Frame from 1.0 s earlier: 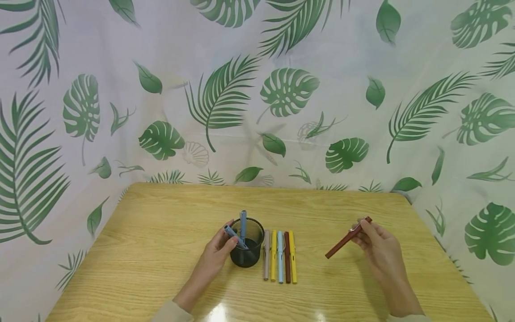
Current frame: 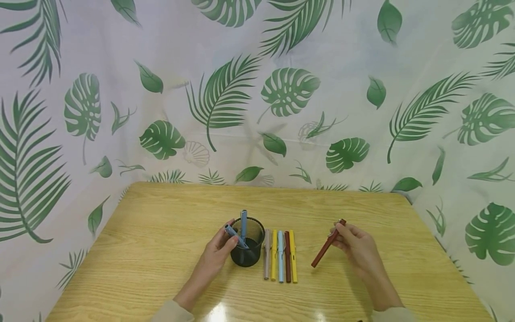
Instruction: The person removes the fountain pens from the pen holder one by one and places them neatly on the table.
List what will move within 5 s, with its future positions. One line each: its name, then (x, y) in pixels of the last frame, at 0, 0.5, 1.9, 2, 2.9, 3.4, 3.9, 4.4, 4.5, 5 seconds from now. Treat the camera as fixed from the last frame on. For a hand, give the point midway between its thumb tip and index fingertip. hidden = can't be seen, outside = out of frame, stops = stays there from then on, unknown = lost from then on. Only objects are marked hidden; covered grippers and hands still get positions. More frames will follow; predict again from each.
dark red fountain pen: (328, 243) (319, 247) (308, 257) (308, 257) (305, 258) (301, 256) stops
right hand: (336, 221) (326, 223) (313, 229) (312, 229) (308, 229) (310, 231) (309, 227) (297, 219) (294, 218) (274, 213)

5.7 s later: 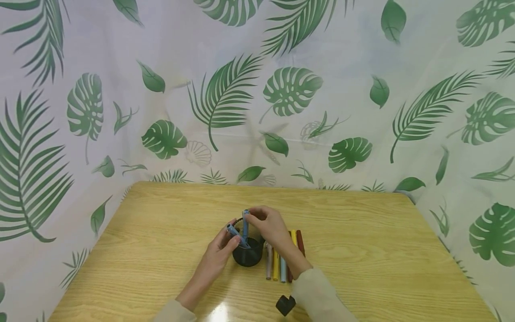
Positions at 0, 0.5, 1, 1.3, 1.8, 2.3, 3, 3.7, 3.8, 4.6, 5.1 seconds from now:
blue fountain pen: (245, 228) (245, 228) (261, 223) (268, 221) (276, 219) (284, 217) (320, 223) (339, 233) (340, 235) (333, 244) (327, 247)
right hand: (255, 209) (252, 213) (272, 206) (284, 204) (293, 204) (303, 202) (333, 200) (348, 208) (348, 210) (337, 218) (330, 221)

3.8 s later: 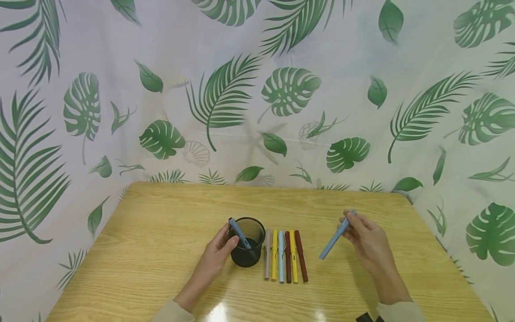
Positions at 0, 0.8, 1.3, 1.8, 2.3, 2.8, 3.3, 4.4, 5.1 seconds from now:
blue fountain pen: (338, 235) (333, 244) (328, 250) (321, 251) (315, 253) (313, 255) (315, 256) (308, 255) (308, 255)
right hand: (346, 210) (335, 218) (328, 221) (324, 221) (318, 222) (316, 224) (316, 227) (313, 223) (284, 212)

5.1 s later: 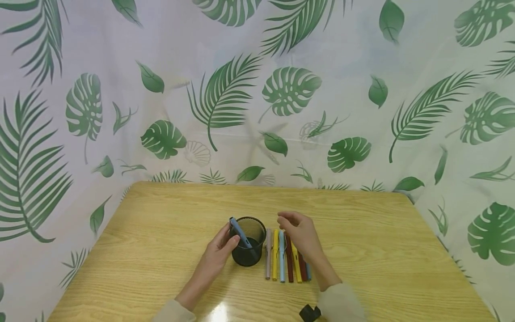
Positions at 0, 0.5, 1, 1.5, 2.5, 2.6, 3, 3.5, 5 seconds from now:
blue fountain pen: (241, 234) (241, 234) (241, 234) (242, 237) (254, 230) (255, 229) (260, 226) (268, 223) (326, 226)
right hand: (284, 211) (265, 208) (251, 210) (241, 216) (263, 210) (265, 209) (278, 206) (288, 205) (344, 210)

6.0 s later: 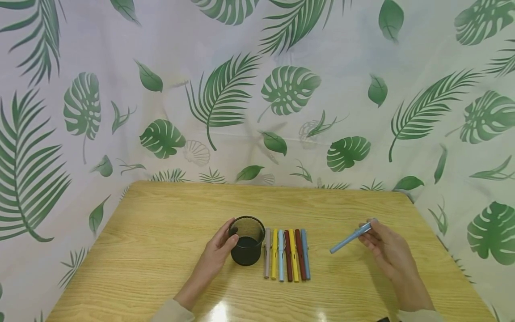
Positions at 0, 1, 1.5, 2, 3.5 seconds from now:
blue fountain pen: (352, 236) (336, 243) (327, 250) (324, 253) (318, 257)
right hand: (366, 217) (344, 219) (332, 222) (329, 225) (320, 228)

